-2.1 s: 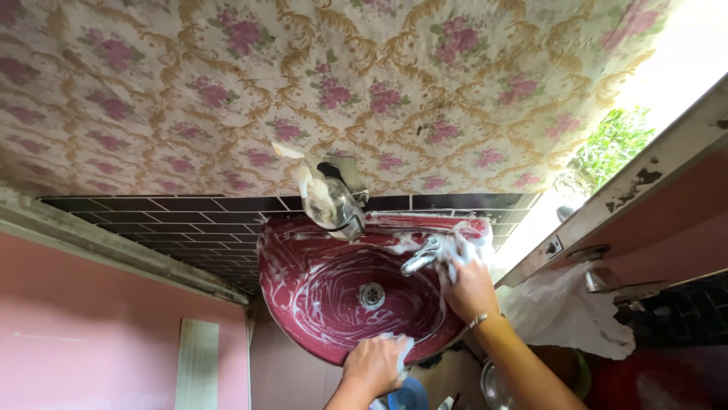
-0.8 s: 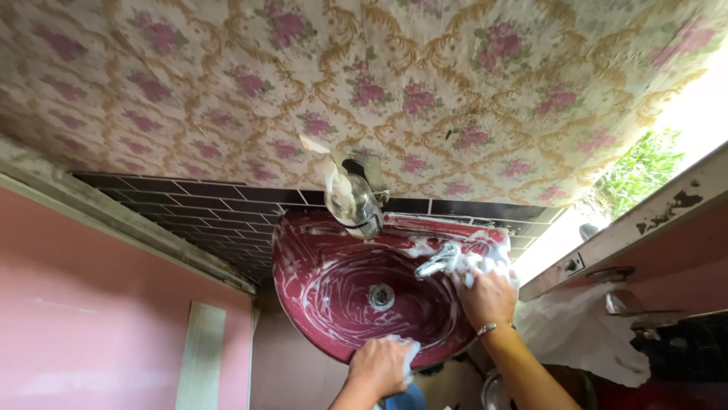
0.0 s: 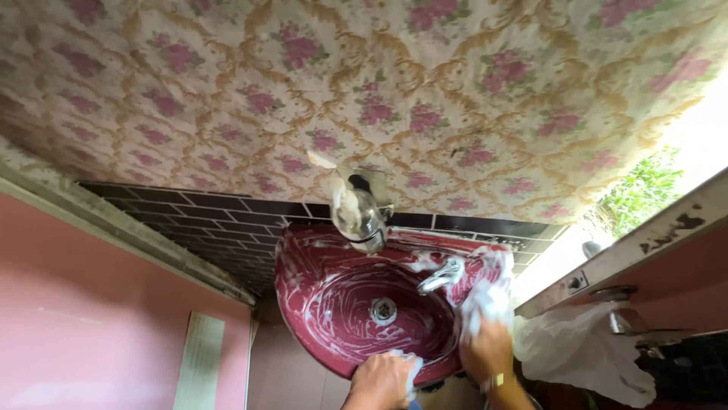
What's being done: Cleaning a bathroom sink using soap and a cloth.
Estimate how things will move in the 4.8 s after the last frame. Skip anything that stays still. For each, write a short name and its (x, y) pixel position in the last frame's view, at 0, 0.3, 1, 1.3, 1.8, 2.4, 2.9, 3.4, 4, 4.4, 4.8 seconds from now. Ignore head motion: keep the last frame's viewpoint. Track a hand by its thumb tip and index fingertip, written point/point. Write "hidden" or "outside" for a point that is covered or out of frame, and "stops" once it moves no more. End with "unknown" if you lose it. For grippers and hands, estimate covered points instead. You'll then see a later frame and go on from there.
soapy yellowish cloth: (483, 303) (489, 286) (425, 371) (412, 357) (300, 334) (266, 280) (282, 292) (297, 301) (368, 347) (423, 254) (399, 264)
left hand: (410, 392)/(408, 371) (413, 391)/(411, 372) (427, 397)/(409, 332) (420, 371)/(417, 356) (310, 343)/(312, 339) (275, 288)/(285, 275) (288, 303)/(299, 286) (306, 316)/(311, 301) (355, 347)/(361, 335) (362, 356)/(357, 350) (365, 357)/(360, 351)
right hand: (472, 307)/(473, 289) (482, 299)/(475, 281) (423, 368)/(427, 348) (428, 357)/(418, 349) (396, 371)/(400, 372) (387, 357)/(396, 361) (383, 356)/(391, 362) (374, 354)/(382, 357) (365, 355)/(368, 336) (417, 254)/(424, 253) (389, 273)/(388, 267)

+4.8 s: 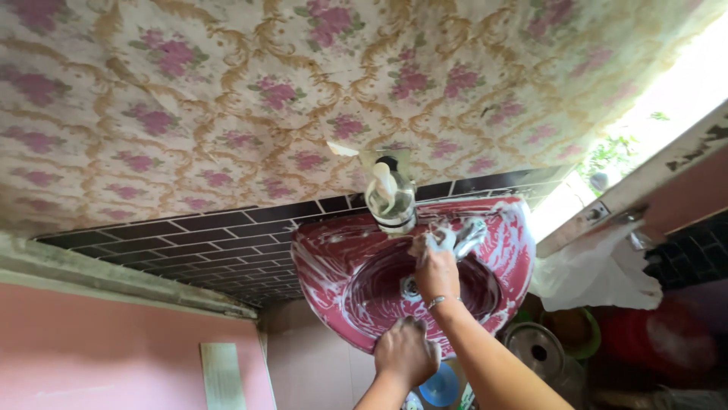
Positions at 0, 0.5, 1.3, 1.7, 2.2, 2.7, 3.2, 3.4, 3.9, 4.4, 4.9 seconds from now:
soapy yellowish cloth: (430, 243) (437, 227) (433, 236) (439, 228) (409, 248) (413, 244) (413, 246) (443, 237) (390, 251) (383, 275) (441, 230)
left hand: (428, 342)/(418, 337) (431, 353)/(414, 338) (424, 342)/(417, 330) (433, 349)/(413, 329) (424, 352)/(415, 337) (415, 343)/(408, 342) (417, 356)/(410, 333) (426, 355)/(414, 330) (423, 359)/(412, 333) (423, 351)/(412, 343) (427, 345)/(418, 344)
right hand: (423, 254)/(419, 249) (425, 233)/(436, 226) (417, 237)/(438, 225) (436, 218)/(442, 226) (401, 268)/(419, 238) (407, 239)/(418, 233) (398, 254)/(401, 252) (430, 250)/(433, 256) (392, 264)/(393, 269) (383, 286)/(380, 277) (439, 231)/(451, 231)

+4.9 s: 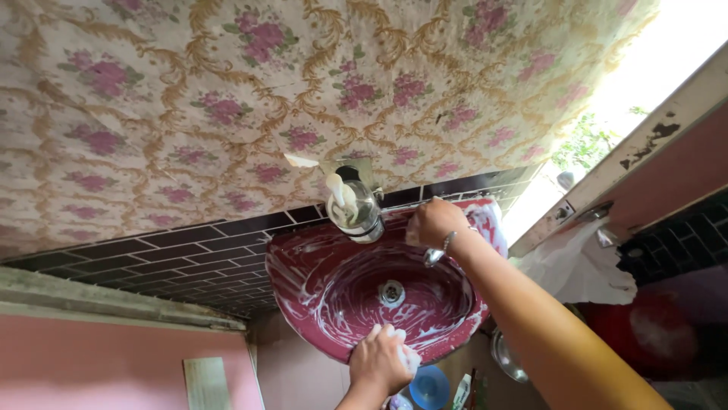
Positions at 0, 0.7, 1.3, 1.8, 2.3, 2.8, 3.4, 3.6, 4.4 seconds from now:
soapy yellowish cloth: (415, 231) (438, 219) (481, 239) (460, 252) (452, 265) (447, 254) (453, 257) (469, 227) (466, 240)
right hand: (412, 232)/(425, 232) (443, 218)/(447, 215) (470, 248)/(475, 244) (464, 247)/(464, 241) (454, 251)/(459, 251) (453, 250)/(462, 248) (465, 236)/(467, 244) (466, 217)/(461, 216) (467, 228)/(465, 219)

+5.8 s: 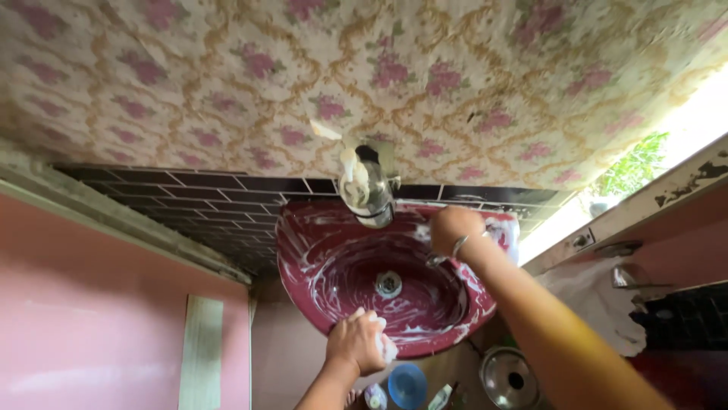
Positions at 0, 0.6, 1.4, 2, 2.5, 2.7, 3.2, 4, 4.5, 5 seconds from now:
soapy yellowish cloth: (430, 232) (454, 266) (437, 280) (484, 277) (479, 284) (462, 305) (444, 306) (395, 309) (367, 321) (350, 329)
left hand: (385, 335)/(376, 335) (384, 335)/(377, 330) (384, 339)/(376, 338) (387, 336)/(378, 339) (387, 337)/(378, 338) (386, 336)/(378, 338) (386, 336)/(380, 336) (397, 329)/(391, 286) (377, 335)/(380, 327) (359, 336)/(366, 329)
right hand: (443, 236)/(448, 236) (441, 279)/(435, 260) (427, 289)/(422, 281) (481, 300)/(464, 281) (465, 301)/(457, 284) (427, 332)/(457, 339) (435, 331)/(439, 325) (408, 313)/(395, 291) (422, 295)/(423, 296) (420, 295)/(424, 297)

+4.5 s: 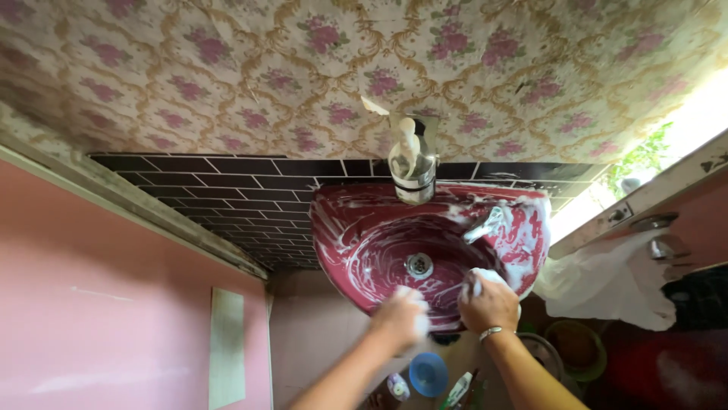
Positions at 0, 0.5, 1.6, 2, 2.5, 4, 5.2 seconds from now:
soapy yellowish cloth: (411, 305) (398, 309) (303, 214) (319, 240) (327, 238) (392, 291) (372, 214)
left hand: (421, 318)/(423, 311) (408, 316)/(413, 310) (312, 211)/(294, 197) (340, 250)/(316, 229) (357, 246)/(325, 215) (396, 273)/(391, 255) (352, 261)/(324, 249)
right hand: (467, 279)/(467, 281) (466, 279)/(469, 281) (462, 273)/(463, 272) (463, 273)/(466, 273) (462, 275)/(465, 272) (452, 285)/(462, 282) (380, 233)/(373, 219)

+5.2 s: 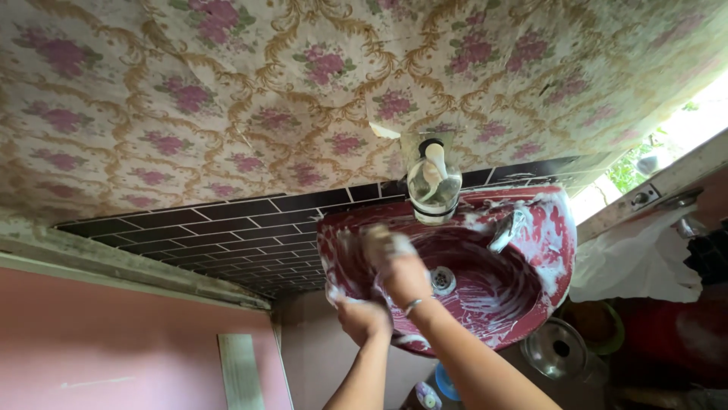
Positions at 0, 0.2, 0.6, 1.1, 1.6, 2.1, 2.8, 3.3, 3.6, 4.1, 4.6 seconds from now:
soapy yellowish cloth: (380, 243) (382, 245) (382, 253) (377, 276) (444, 235) (432, 241) (461, 268) (398, 293) (394, 311) (422, 323) (459, 330)
left hand: (369, 297)/(336, 290) (370, 298)/(329, 286) (371, 294)/(329, 284) (372, 290)/(328, 283) (370, 291)/(327, 284) (372, 289)/(325, 283) (373, 290)/(323, 283) (375, 288)/(322, 280) (356, 276)/(319, 277) (362, 271)/(320, 270) (333, 276)/(332, 275)
right hand: (392, 262)/(382, 248) (389, 262)/(391, 254) (397, 271)/(388, 248) (390, 286)/(383, 262) (447, 235)/(437, 242) (430, 247)/(424, 248) (461, 258)/(464, 265) (398, 298)/(404, 275) (383, 313)/(383, 310) (406, 334)/(417, 342) (440, 332)/(452, 332)

